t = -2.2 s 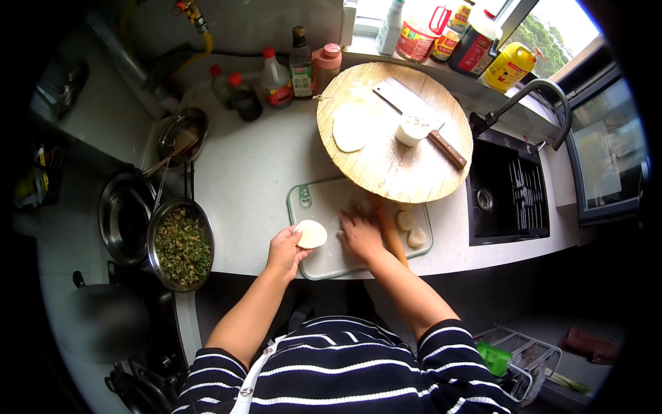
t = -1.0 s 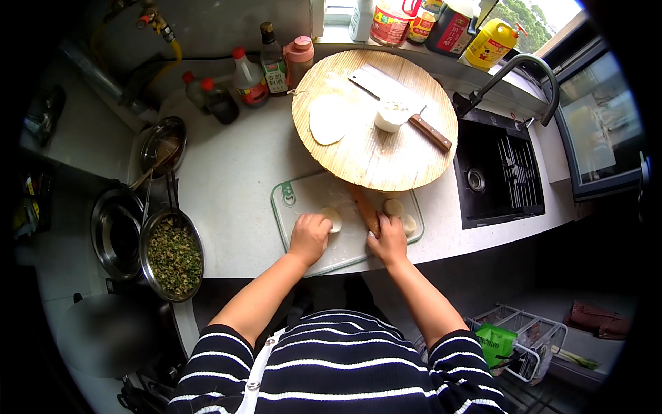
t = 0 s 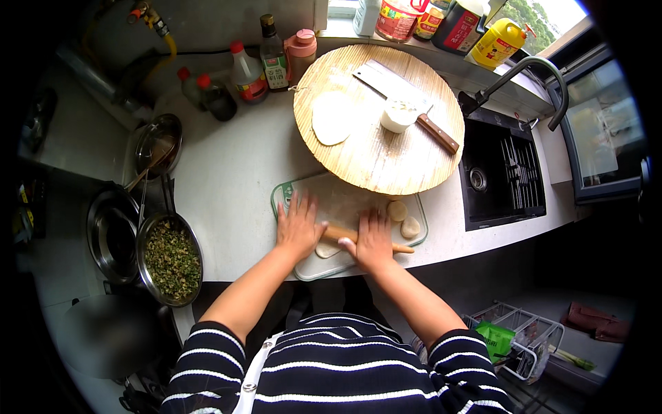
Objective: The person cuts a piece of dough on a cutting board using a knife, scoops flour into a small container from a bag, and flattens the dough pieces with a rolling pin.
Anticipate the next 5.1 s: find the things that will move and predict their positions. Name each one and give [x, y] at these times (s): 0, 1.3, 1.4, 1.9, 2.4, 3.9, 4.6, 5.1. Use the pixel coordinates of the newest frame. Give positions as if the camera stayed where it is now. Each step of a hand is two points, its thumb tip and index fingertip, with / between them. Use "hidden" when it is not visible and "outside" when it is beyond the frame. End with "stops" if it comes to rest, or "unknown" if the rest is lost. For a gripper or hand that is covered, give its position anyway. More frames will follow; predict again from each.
wooden rolling pin: [350, 237] [355, 259] [355, 260] [350, 261] [351, 262] [362, 234] [342, 251] [342, 246]
left hand: [322, 228]/[312, 200] [331, 227]/[328, 216] [329, 233]/[326, 220] [299, 238]/[290, 235] [315, 234]/[304, 230] [320, 260]/[314, 228] [311, 242]/[302, 214] [307, 246]/[300, 217]
right hand: [339, 247]/[364, 213] [364, 266]/[357, 252] [366, 266]/[359, 253] [363, 267]/[356, 253] [361, 268]/[354, 255] [373, 252]/[374, 230] [337, 275]/[354, 239] [335, 268]/[360, 234]

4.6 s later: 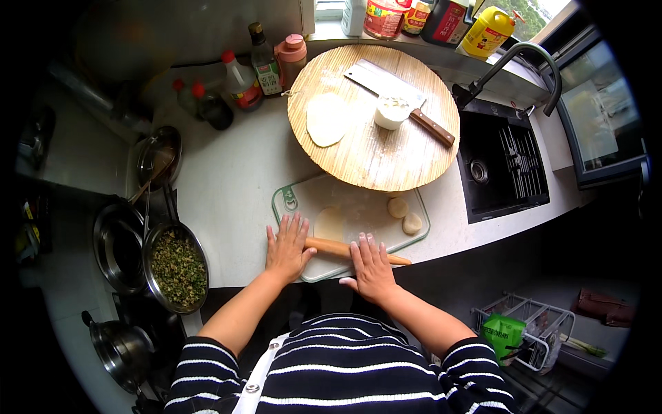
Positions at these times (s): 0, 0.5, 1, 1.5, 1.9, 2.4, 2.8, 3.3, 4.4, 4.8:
wooden rolling pin: [345, 249] [345, 245] [360, 247] [357, 238] [344, 243] [345, 247] [344, 248] [344, 248] [354, 233] [353, 226]
left hand: [314, 242]/[304, 215] [311, 247]/[302, 218] [319, 240]/[301, 208] [309, 249]/[306, 227] [319, 249]/[308, 218] [306, 246]/[294, 215] [310, 244]/[294, 211] [307, 249]/[297, 214] [322, 232]/[311, 199] [326, 228]/[310, 194]
right hand: [342, 274]/[357, 237] [340, 267]/[362, 232] [372, 267]/[376, 248] [373, 251]/[371, 233] [346, 258]/[370, 222] [346, 268]/[366, 229] [347, 268]/[371, 233] [369, 265]/[370, 245] [356, 256]/[379, 226] [353, 253]/[381, 221]

